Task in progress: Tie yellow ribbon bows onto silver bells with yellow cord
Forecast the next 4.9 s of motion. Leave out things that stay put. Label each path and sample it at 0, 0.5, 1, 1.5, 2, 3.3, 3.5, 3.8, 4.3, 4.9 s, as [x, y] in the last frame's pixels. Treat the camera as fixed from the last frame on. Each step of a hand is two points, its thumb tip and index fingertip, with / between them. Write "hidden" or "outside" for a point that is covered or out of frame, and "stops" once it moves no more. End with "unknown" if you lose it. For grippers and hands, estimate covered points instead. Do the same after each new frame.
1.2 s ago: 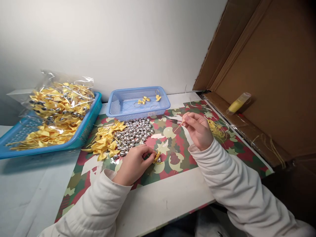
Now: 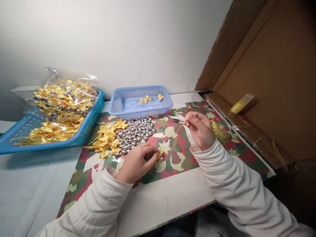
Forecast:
left hand: [157, 153]/[160, 156] [157, 152]/[157, 158] [157, 153]/[155, 160] [158, 153]/[156, 160] [157, 153]/[159, 157] [160, 152]/[159, 158] [159, 152]/[159, 158] [158, 154]/[159, 156] [160, 151]/[156, 159] [160, 153]/[158, 160]
right hand: [189, 115]/[189, 121] [179, 123]/[180, 124] [161, 151]/[161, 151] [161, 152]/[163, 154] [161, 150]/[163, 153] [160, 148]/[162, 152] stops

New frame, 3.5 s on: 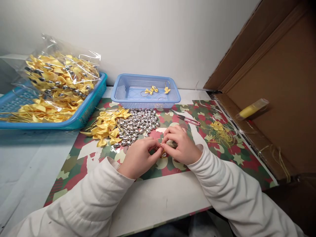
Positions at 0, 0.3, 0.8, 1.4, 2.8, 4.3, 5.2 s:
yellow ribbon bow with silver bell and cord: [163, 153] [163, 153] [163, 153] [164, 152] [165, 152] [164, 151] [163, 147]
left hand: [162, 148]/[160, 154] [161, 149]/[160, 152] [163, 147]/[157, 154] [163, 149]/[159, 156] [162, 150]/[160, 154] [158, 148]/[157, 146] [158, 148]/[157, 151]
right hand: [162, 144]/[164, 147] [162, 143]/[163, 147] [162, 144]/[162, 148] [163, 142]/[164, 146] [165, 141]/[164, 145] [167, 143]/[167, 149] [163, 150]/[168, 151]

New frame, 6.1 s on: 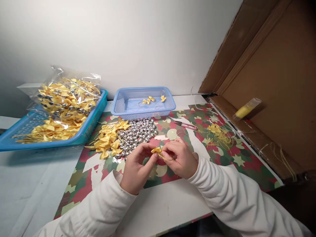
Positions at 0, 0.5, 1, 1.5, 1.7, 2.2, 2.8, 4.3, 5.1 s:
left hand: [158, 153]/[156, 149] [159, 151]/[153, 151] [159, 155]/[156, 155] [157, 152]/[157, 151] [157, 157]/[155, 159] [155, 157]/[157, 153] [161, 155]/[158, 157] [155, 153]/[155, 158] [155, 154]/[153, 158]

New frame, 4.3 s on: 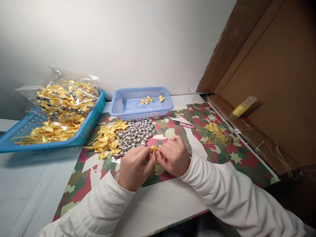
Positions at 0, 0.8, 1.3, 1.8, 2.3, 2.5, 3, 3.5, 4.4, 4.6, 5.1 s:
pink-handled thread snips: [182, 124] [182, 124] [182, 124] [182, 124] [182, 124] [182, 124] [182, 124] [182, 124] [181, 125] [181, 121] [164, 145]
left hand: [153, 153]/[153, 157] [153, 153]/[151, 158] [149, 153]/[148, 164] [143, 150]/[146, 153] [154, 153]/[155, 158] [153, 152]/[155, 158] [153, 153]/[155, 158] [155, 152]/[158, 157] [153, 150]/[148, 151] [153, 148]/[147, 150] [152, 146]/[143, 149]
right hand: [159, 150]/[163, 157] [159, 151]/[163, 157] [159, 151]/[162, 158] [162, 149]/[164, 155] [160, 152]/[163, 157] [162, 151]/[163, 158] [161, 151]/[161, 157] [162, 152]/[163, 156] [184, 128]/[187, 127] [185, 125]/[185, 125] [166, 147]/[172, 150]

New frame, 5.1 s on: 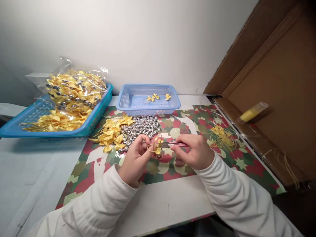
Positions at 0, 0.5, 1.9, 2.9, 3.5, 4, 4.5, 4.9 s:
yellow ribbon bow with silver bell and cord: [158, 147] [159, 147] [159, 148] [159, 150] [166, 154] [162, 150] stops
pink-handled thread snips: [171, 144] [171, 145] [171, 145] [177, 140] [179, 140] [175, 148] stops
left hand: [159, 143]/[149, 146] [160, 145]/[150, 147] [160, 145]/[152, 148] [155, 150]/[163, 144] [161, 158]/[170, 162] [156, 151]/[164, 156] stops
right hand: [172, 146]/[178, 149] [171, 146]/[179, 151] [172, 146]/[180, 150] [182, 142]/[184, 148] [182, 142]/[184, 149] [175, 149]/[180, 153] stops

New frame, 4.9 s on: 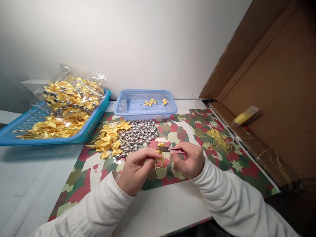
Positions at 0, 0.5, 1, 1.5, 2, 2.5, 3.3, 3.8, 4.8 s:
yellow ribbon bow with silver bell and cord: [160, 153] [160, 153] [156, 151] [158, 155] [160, 157] [160, 157] [164, 157] [172, 144] [162, 151]
pink-handled thread snips: [171, 150] [173, 150] [180, 149] [174, 153] [174, 153] [174, 154] [183, 141] [191, 148] [188, 143]
left hand: [155, 156]/[163, 160] [156, 156]/[161, 157] [160, 155]/[158, 149] [160, 160]/[160, 148] [161, 161]/[162, 148] [162, 161]/[162, 149] [165, 161]/[160, 161] [158, 151]/[156, 145] [163, 155]/[160, 154]
right hand: [172, 151]/[176, 156] [173, 150]/[177, 157] [180, 150]/[182, 150] [174, 156]/[177, 152] [174, 156]/[179, 153] [174, 156]/[180, 157] [165, 151]/[179, 152] [178, 144]/[191, 152] [166, 151]/[181, 152]

